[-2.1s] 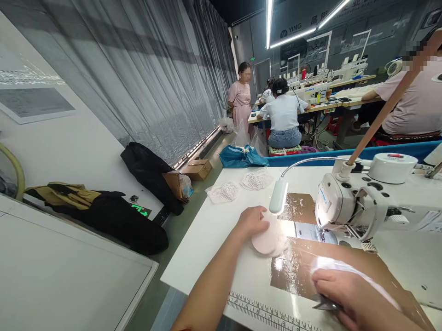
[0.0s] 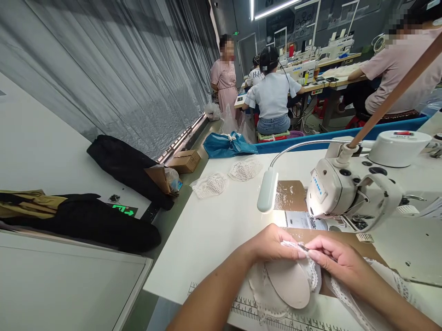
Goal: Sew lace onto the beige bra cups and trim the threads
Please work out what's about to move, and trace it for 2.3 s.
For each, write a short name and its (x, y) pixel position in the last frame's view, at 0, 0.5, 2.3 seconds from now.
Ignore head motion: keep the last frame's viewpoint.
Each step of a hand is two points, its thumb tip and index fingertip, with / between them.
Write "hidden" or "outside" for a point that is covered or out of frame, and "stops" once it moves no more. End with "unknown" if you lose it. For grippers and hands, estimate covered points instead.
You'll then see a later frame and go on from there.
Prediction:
left hand: (309, 260)/(301, 259) (311, 265)/(292, 262) (306, 256)/(301, 254)

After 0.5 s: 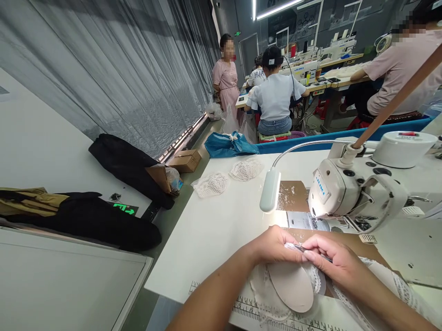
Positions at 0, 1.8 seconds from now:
left hand: (312, 265)/(294, 262) (308, 256)/(302, 254)
right hand: (305, 249)/(303, 258) (311, 252)/(304, 249)

